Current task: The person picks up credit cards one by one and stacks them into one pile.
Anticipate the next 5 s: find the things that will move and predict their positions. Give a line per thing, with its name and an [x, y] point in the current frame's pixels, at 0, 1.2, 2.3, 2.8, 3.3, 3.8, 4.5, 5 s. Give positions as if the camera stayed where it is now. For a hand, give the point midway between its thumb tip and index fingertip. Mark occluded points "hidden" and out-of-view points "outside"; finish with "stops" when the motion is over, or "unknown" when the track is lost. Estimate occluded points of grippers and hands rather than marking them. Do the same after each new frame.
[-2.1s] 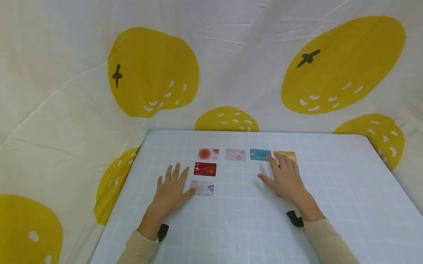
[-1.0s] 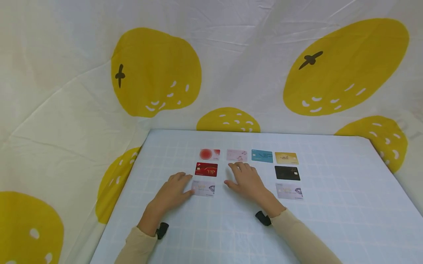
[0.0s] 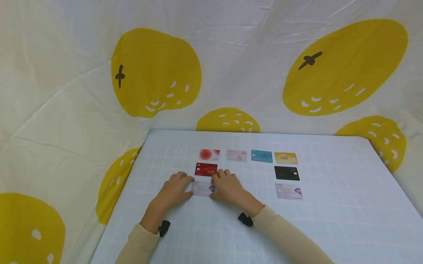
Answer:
pale lavender card: [203, 188] [202, 188] [201, 187] [208, 183] [223, 180] [241, 179] [245, 178] [245, 178]
left hand: [192, 188] [193, 189] [192, 187] [197, 184] [212, 180] [230, 179] [235, 179] [235, 180]
right hand: [211, 191] [211, 190] [210, 186] [216, 183] [233, 177] [251, 175] stops

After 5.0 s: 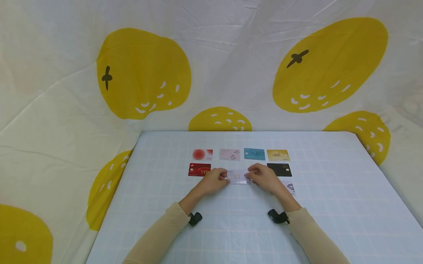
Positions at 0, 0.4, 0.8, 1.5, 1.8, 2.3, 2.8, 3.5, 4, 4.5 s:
left hand: [229, 178] [229, 178] [229, 178] [213, 173] [201, 171] [193, 167] stops
right hand: [248, 173] [248, 174] [248, 174] [240, 170] [230, 168] [212, 166] [206, 168] stops

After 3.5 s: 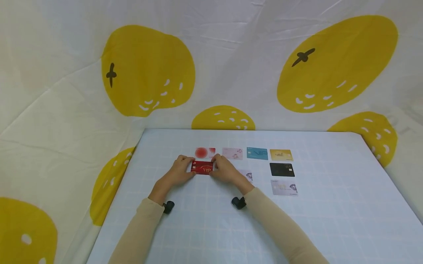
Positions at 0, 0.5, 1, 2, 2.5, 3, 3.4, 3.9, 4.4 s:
dark red VIP card: [202, 168] [202, 168] [201, 167] [210, 166] [220, 167] [234, 169] [241, 172] stops
left hand: [194, 166] [194, 167] [193, 166] [198, 163] [209, 165] [222, 167] [229, 170] [231, 173] [230, 174]
right hand: [209, 168] [209, 168] [209, 167] [221, 163] [231, 163] [245, 166] [251, 169] stops

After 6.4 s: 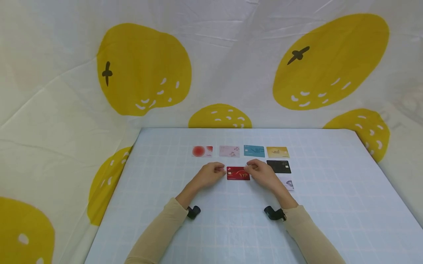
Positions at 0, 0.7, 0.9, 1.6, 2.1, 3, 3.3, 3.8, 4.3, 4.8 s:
left hand: [224, 171] [200, 160] [195, 157] [193, 150] [191, 150] [191, 151] [191, 151] [191, 151] [193, 151] [199, 153]
right hand: [245, 166] [229, 156] [224, 153] [211, 149] [210, 151] [210, 151] [209, 151] [210, 150] [212, 148] [219, 149]

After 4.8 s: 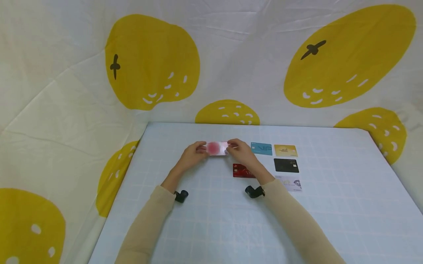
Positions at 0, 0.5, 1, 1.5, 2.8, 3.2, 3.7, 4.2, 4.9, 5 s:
white card with red circle: [217, 148] [226, 152] [238, 158] [244, 165] [244, 171] stops
left hand: [206, 149] [216, 152] [227, 160] [233, 166] [235, 172] [235, 173] [235, 172] [232, 166] [227, 146] [227, 146]
right hand: [226, 146] [237, 150] [248, 157] [254, 163] [255, 169] [255, 169] [255, 169] [256, 161] [248, 146] [247, 146]

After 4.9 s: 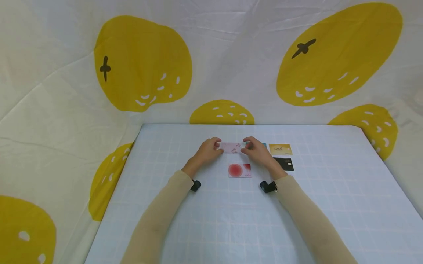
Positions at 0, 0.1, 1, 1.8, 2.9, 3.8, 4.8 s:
pink floral card: [231, 147] [231, 148] [230, 148] [231, 148] [233, 148] [237, 160] [240, 168]
left hand: [221, 146] [222, 146] [221, 148] [221, 147] [223, 147] [225, 158] [228, 166]
right hand: [242, 146] [242, 145] [240, 149] [241, 148] [244, 146] [248, 156] [250, 165]

